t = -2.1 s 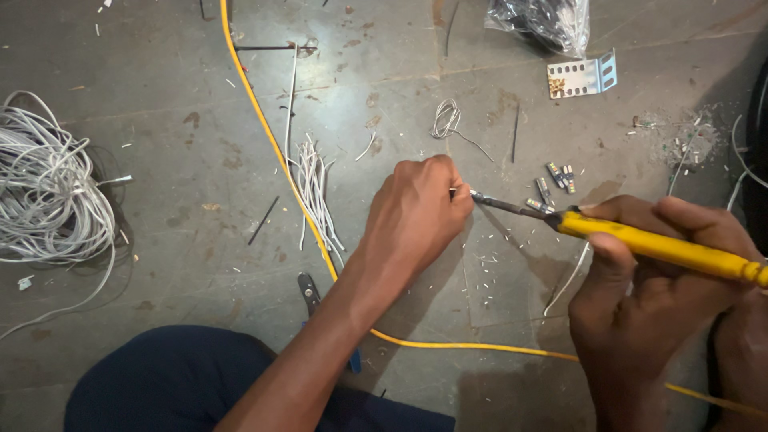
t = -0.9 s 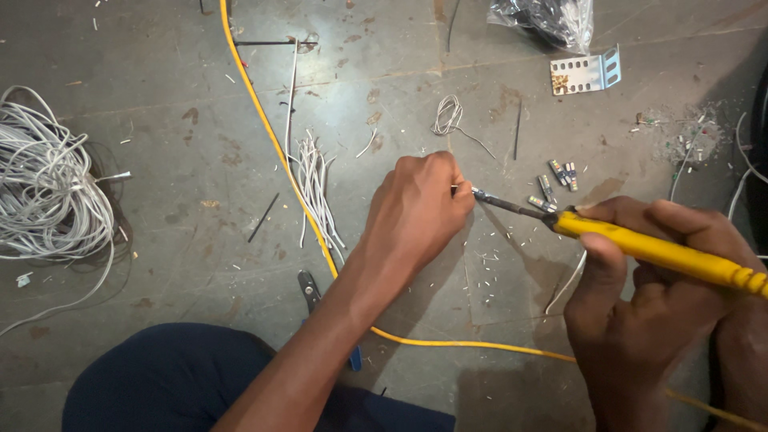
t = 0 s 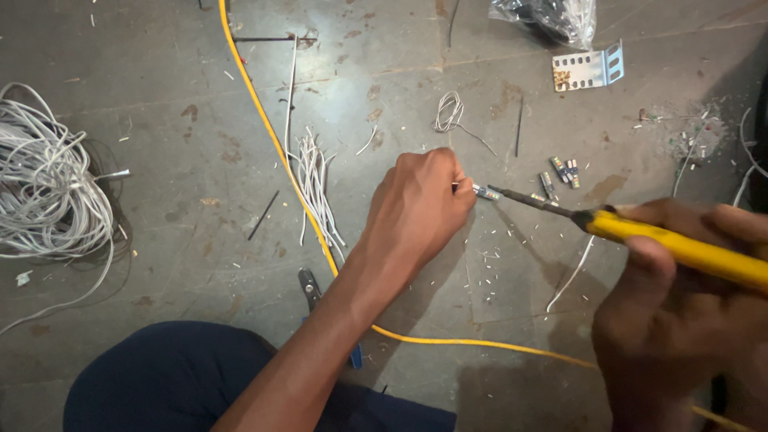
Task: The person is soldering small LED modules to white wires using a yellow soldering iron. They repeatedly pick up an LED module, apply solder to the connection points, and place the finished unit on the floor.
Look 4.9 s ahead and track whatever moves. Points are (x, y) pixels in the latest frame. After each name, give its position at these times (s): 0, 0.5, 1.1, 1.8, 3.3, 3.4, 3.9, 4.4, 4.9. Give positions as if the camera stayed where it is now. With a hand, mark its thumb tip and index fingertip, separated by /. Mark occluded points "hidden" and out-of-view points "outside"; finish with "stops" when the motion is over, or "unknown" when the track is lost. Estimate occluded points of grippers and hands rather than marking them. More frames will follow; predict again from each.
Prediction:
yellow soldering iron: (648, 238) (673, 231) (721, 241) (719, 221) outside outside outside outside outside
small LED module with white wire lead: (484, 192) (477, 194) (549, 207) (574, 209) (616, 241) stops
small blue LED module: (548, 185) (548, 185) (548, 185) (548, 185) (555, 214) (555, 214) (460, 189) (454, 173) (453, 169)
left hand: (468, 183)/(452, 183) (466, 186)/(450, 186) (527, 197)/(516, 202) (550, 196)/(537, 204) (517, 216)/(529, 210) (516, 216)/(523, 211) (443, 181)/(454, 180) (443, 175)/(456, 148) (434, 191)/(438, 149)
right hand: (652, 252)/(693, 244) (689, 249)/(736, 236) (605, 256)/(654, 224) (597, 234)/(655, 204) outside outside outside outside/(757, 249) outside/(739, 249)

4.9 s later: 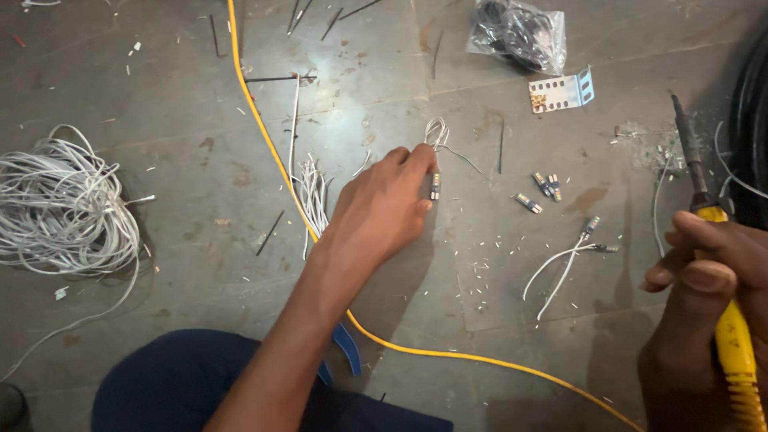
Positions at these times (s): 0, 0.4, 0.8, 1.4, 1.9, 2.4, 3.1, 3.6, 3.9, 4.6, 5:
yellow soldering iron: (716, 246) (703, 245) (699, 242) (694, 230) (685, 243) (675, 241) (629, 223) (627, 224) (627, 222) (623, 224) (620, 224)
short white wire: hidden hidden hidden hidden (297, 172) (335, 164) (389, 185) (403, 192) (406, 194) (413, 206) (414, 204)
left hand: (423, 207)/(425, 169) (424, 203)/(433, 175) (387, 182)/(398, 154) (310, 197)/(290, 195) (294, 169)/(287, 170) (362, 152)/(362, 150) (401, 183)/(401, 178) (405, 197)/(405, 195) (404, 199)/(405, 198) (409, 204)/(402, 212) (404, 206)/(402, 207)
right hand: (707, 274)/(685, 252) (695, 277)/(673, 254) (692, 272)/(673, 251) (693, 276)/(671, 251) (679, 277)/(689, 242) (733, 224)/(692, 219) (673, 213)/(645, 222) (666, 211)/(638, 218) (668, 211)/(638, 216) (672, 219)/(650, 225) (667, 220)/(645, 226)

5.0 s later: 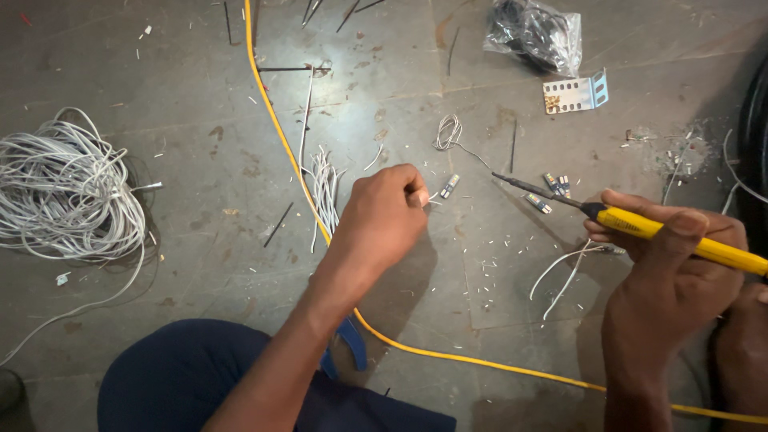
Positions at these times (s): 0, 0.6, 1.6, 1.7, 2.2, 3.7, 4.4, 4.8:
yellow soldering iron: (638, 226) (631, 227) (615, 228) (615, 229) (613, 230) (614, 228) (607, 229) (596, 230)
left hand: (416, 201)/(413, 202) (418, 204)/(420, 205) (421, 197)/(421, 203) (421, 197)/(421, 204) (420, 197)/(420, 203) (427, 202)/(430, 209) (434, 201)/(423, 212) (433, 201)/(422, 214)
right hand: (689, 223)/(664, 228) (688, 230)/(644, 231) (665, 229)/(666, 231) (663, 228)/(663, 229) (661, 228)/(662, 230) (661, 228)/(654, 228) (655, 233)/(626, 227) (637, 231)/(629, 223)

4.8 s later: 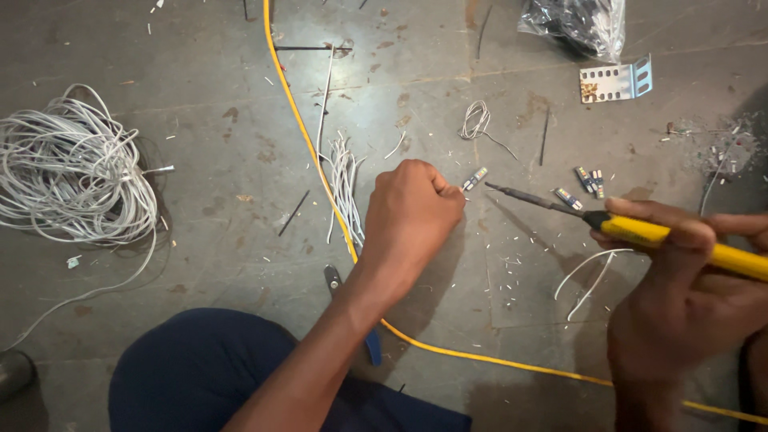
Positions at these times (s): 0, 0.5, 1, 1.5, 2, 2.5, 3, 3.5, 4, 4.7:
yellow soldering iron: (642, 233) (635, 232) (636, 230) (635, 225) (632, 222) (613, 221) (603, 219) (592, 242) (598, 238) (586, 249)
left hand: (456, 193)/(444, 206) (452, 192)/(429, 208) (456, 185)/(443, 193) (458, 186)/(446, 193) (456, 187)/(443, 191) (454, 191)/(438, 196) (456, 189)/(439, 190) (453, 189)/(435, 185) stops
right hand: (696, 237)/(679, 226) (692, 241)/(643, 222) (695, 245)/(621, 229) (683, 251)/(618, 226) (682, 235)/(612, 220) (627, 210)/(580, 208) (609, 217)/(570, 201) (566, 233)/(565, 220) (590, 232)/(595, 223) (538, 226)/(550, 232)

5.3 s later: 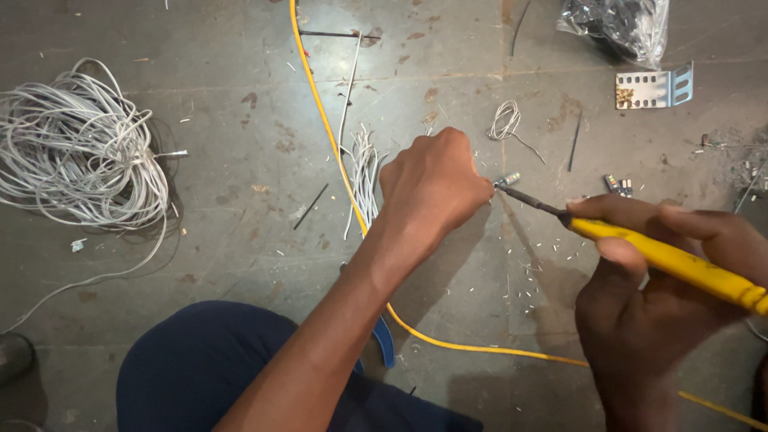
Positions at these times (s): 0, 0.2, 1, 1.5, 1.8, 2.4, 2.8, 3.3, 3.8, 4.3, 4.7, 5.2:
yellow soldering iron: (634, 244) (634, 243) (633, 245) (629, 246) (637, 246) (629, 254) (639, 245) (663, 235) (725, 212) (726, 211) (672, 242) (652, 248)
right hand: (595, 233)/(603, 233) (601, 228)/(610, 230) (610, 240)/(668, 239) (601, 228)/(622, 231) (625, 243)/(619, 244) (592, 235)/(609, 241) (641, 244)/(674, 239) (694, 246)/(686, 236) outside/(764, 222) outside (697, 253)/(719, 245) (647, 239)/(634, 218)

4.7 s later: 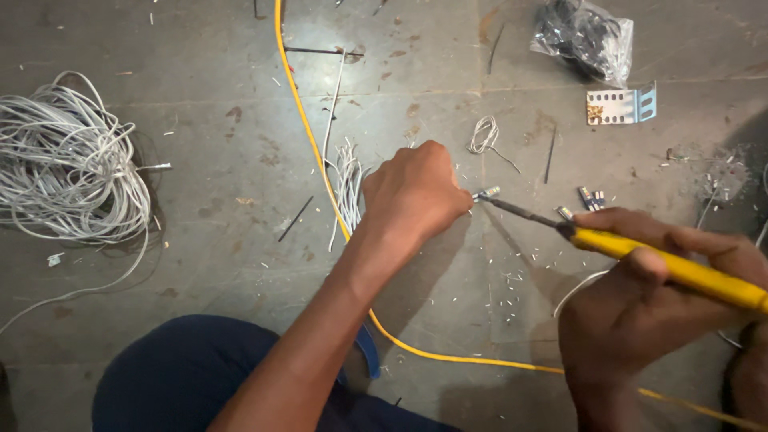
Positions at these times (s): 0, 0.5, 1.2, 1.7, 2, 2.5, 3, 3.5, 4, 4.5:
yellow soldering iron: (634, 252) (615, 258) (619, 262) (610, 262) (617, 260) (635, 259) (663, 254) outside (728, 222) (737, 236)
small blue LED module: (486, 193) (486, 193) (486, 193) (486, 193) (486, 193) (486, 193) (484, 192) (605, 218) (593, 232) (596, 228)
short white wire: hidden hidden hidden hidden hidden (471, 202) (468, 201) (528, 200) (537, 200) (536, 195)
left hand: (455, 199)/(440, 190) (451, 199)/(436, 190) (452, 199)/(440, 188) (452, 198)/(438, 188) (453, 197)/(440, 186) (454, 197)/(438, 188) (465, 198)/(448, 200) (560, 218)/(544, 214) (575, 223)/(556, 218) (576, 219)/(555, 221)
right hand: (655, 263)/(675, 255) (610, 250)/(600, 230) (621, 272)/(659, 257) (605, 257)/(616, 251) (620, 268)/(637, 248) (672, 279)/(664, 261) (704, 308)/(705, 262) (635, 248)/(679, 213) (583, 246)/(614, 222) (582, 238)/(617, 222)

